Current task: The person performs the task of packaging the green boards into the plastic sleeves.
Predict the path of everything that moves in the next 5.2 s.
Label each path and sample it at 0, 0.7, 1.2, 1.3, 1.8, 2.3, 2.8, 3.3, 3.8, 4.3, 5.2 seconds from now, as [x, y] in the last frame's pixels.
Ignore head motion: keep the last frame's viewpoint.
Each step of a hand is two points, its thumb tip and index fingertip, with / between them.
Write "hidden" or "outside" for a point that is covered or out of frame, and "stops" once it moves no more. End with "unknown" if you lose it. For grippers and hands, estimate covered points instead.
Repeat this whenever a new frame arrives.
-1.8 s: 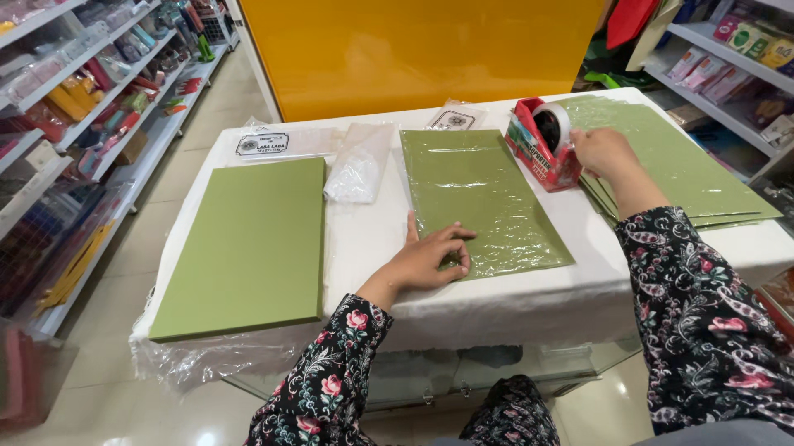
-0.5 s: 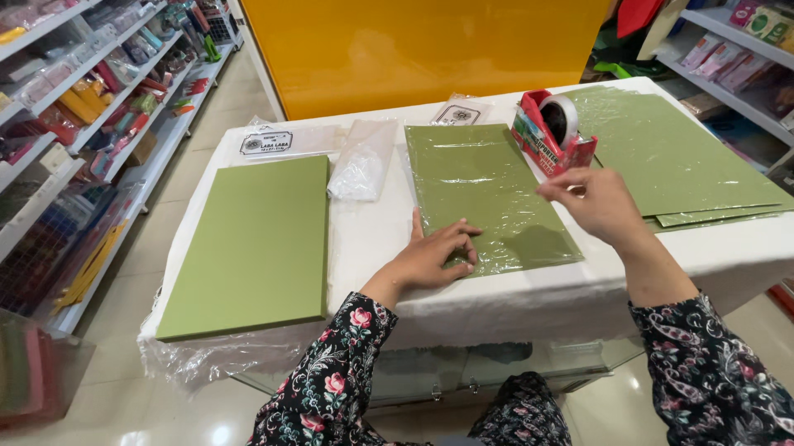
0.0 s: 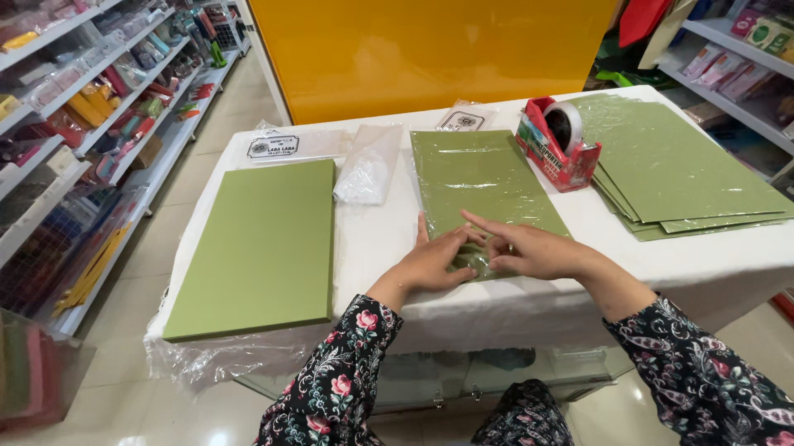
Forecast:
left hand: [478, 275]/[478, 246] [478, 274]/[474, 238] [476, 266]/[479, 235] [472, 265]/[480, 234] [518, 262]/[507, 261] [526, 271]/[511, 263] [527, 273]/[518, 252] [527, 269]/[519, 246] stops
right hand: [493, 263]/[465, 212] [485, 278]/[466, 226] [474, 278]/[475, 211] [484, 274]/[482, 210] [553, 279]/[562, 269] [548, 262]/[574, 265] [594, 136]/[594, 151] [584, 137]/[587, 144] [592, 155]/[593, 164] [576, 196]/[575, 191] [535, 262]/[501, 219]

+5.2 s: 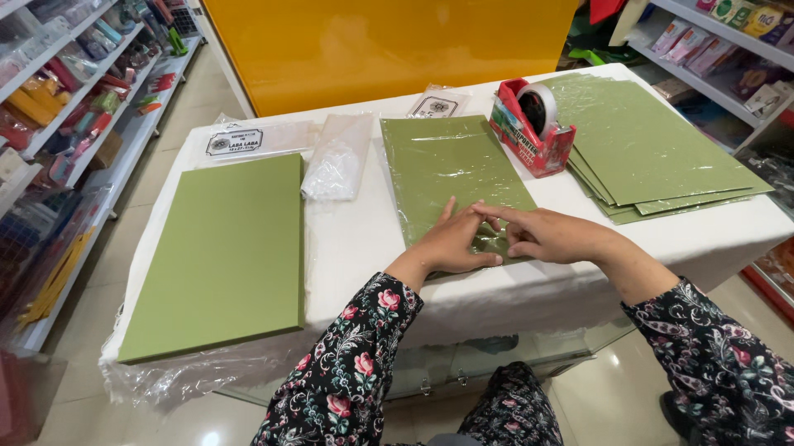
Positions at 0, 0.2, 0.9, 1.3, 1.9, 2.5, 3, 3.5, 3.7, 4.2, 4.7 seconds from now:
left hand: [503, 262]/[496, 233] [503, 264]/[495, 232] [503, 267]/[496, 229] [505, 261]/[500, 231] [553, 257]/[522, 213] [551, 256]/[519, 206] stops
right hand: [512, 252]/[476, 209] [512, 254]/[475, 208] [507, 258]/[497, 188] [554, 259]/[553, 241] [550, 249]/[556, 240] [562, 125]/[566, 132] [572, 122]/[575, 129] [575, 144]/[575, 152] [567, 181]/[571, 181] [557, 250]/[551, 193] [551, 248]/[544, 198]

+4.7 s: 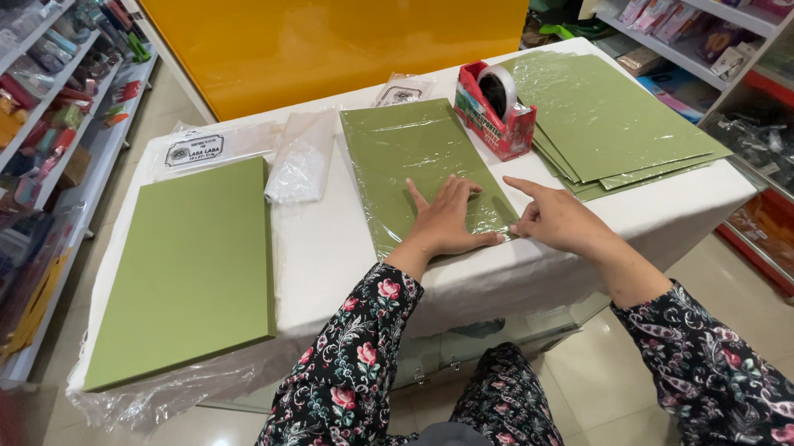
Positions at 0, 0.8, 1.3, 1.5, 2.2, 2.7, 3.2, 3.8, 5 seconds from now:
green board in clear plastic sleeve: [426, 173] [428, 174] [424, 177] [424, 183] [443, 230] [422, 251] [404, 250] [451, 240] [372, 178]
left hand: [514, 239]/[479, 191] [514, 240]/[480, 191] [512, 239]/[476, 188] [492, 191]/[470, 174] [370, 234]/[369, 225] [391, 287]/[367, 266] [387, 288]/[364, 272] [414, 329]/[415, 296] [457, 264]/[450, 220]
right hand: [515, 232]/[506, 182] [515, 230]/[527, 195] [519, 232]/[525, 196] [512, 227]/[501, 195] [498, 228]/[504, 216] [458, 238]/[452, 217] [447, 312]/[428, 300] [508, 221]/[495, 226] [472, 219]/[477, 211]

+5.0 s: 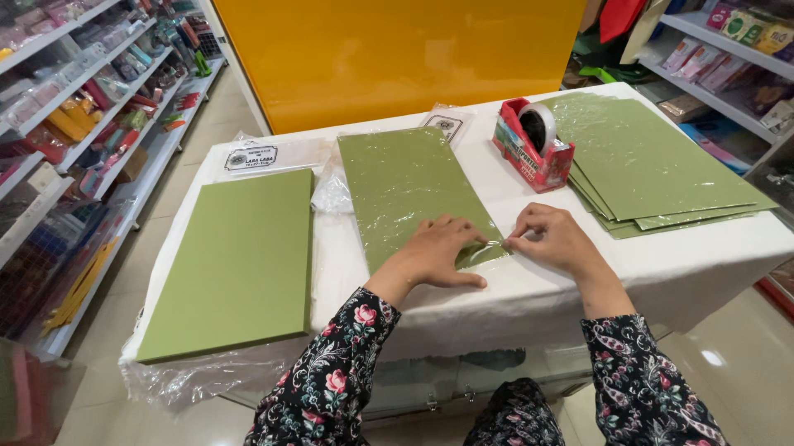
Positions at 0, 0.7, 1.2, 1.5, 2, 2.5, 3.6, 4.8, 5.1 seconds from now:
left hand: [489, 287]/[485, 245] [480, 276]/[476, 271] [485, 286]/[480, 266] [488, 283]/[482, 277] [485, 268]/[480, 266] [492, 274]/[480, 260] [486, 265]/[493, 259] [485, 263]/[494, 260] [484, 266]/[491, 241]
right hand: [506, 245]/[512, 239] [507, 268]/[513, 271] [500, 282]/[506, 268] [498, 284]/[502, 271] [495, 274]/[501, 273] [501, 259]/[506, 264] [507, 253]/[511, 233] [568, 153]/[569, 159] [575, 158]/[572, 167]

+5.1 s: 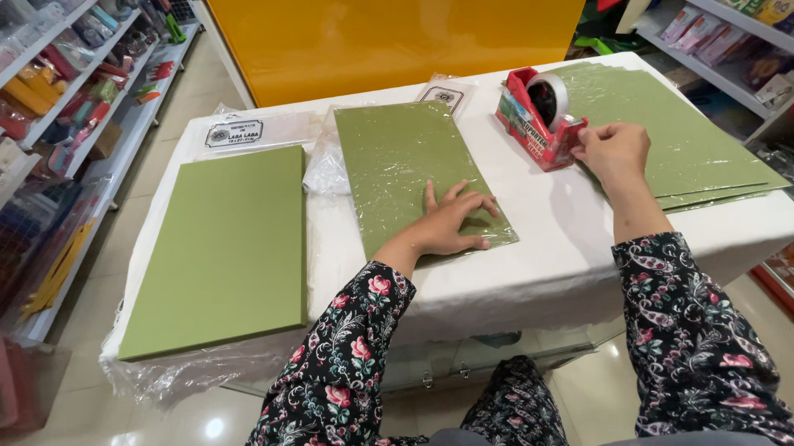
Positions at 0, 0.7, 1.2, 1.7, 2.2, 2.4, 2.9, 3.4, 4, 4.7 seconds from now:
green board in clear plastic sleeve: [417, 176] [416, 177] [415, 177] [412, 176] [414, 177] [413, 177] [418, 176] [429, 166] stops
left hand: [487, 249]/[495, 223] [489, 246]/[493, 207] [492, 247]/[491, 206] [487, 247]/[488, 205] [486, 248]/[488, 207] [487, 248]/[489, 208] [491, 225]/[480, 190] [459, 248]/[464, 217] [468, 251]/[471, 224] [464, 246]/[473, 223]
right hand: [582, 133]/[578, 143] [521, 221]/[498, 190] [508, 230]/[481, 188] [505, 232]/[486, 193] [521, 226]/[524, 181] [535, 216]/[536, 203] [549, 232]/[524, 225] [523, 208]/[528, 202] [564, 111]/[569, 123] [574, 130]/[572, 140]

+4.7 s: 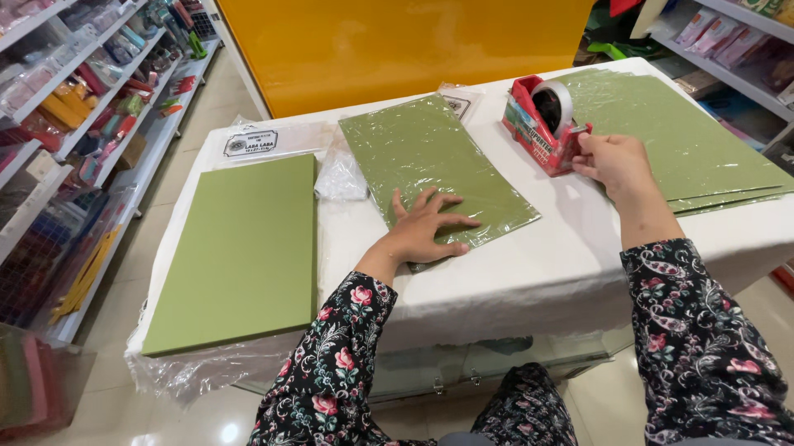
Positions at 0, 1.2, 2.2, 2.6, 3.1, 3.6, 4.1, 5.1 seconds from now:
left hand: [470, 251]/[479, 229] [469, 252]/[465, 203] [471, 238]/[460, 197] [462, 259]/[457, 211] [458, 261]/[456, 212] [457, 259]/[456, 211] stops
right hand: [580, 137]/[579, 146] [484, 231]/[456, 183] [482, 222]/[490, 168] [498, 208]/[507, 156] [585, 109]/[592, 124] [573, 116]/[577, 126] [583, 136]/[581, 146] [460, 244]/[444, 236]

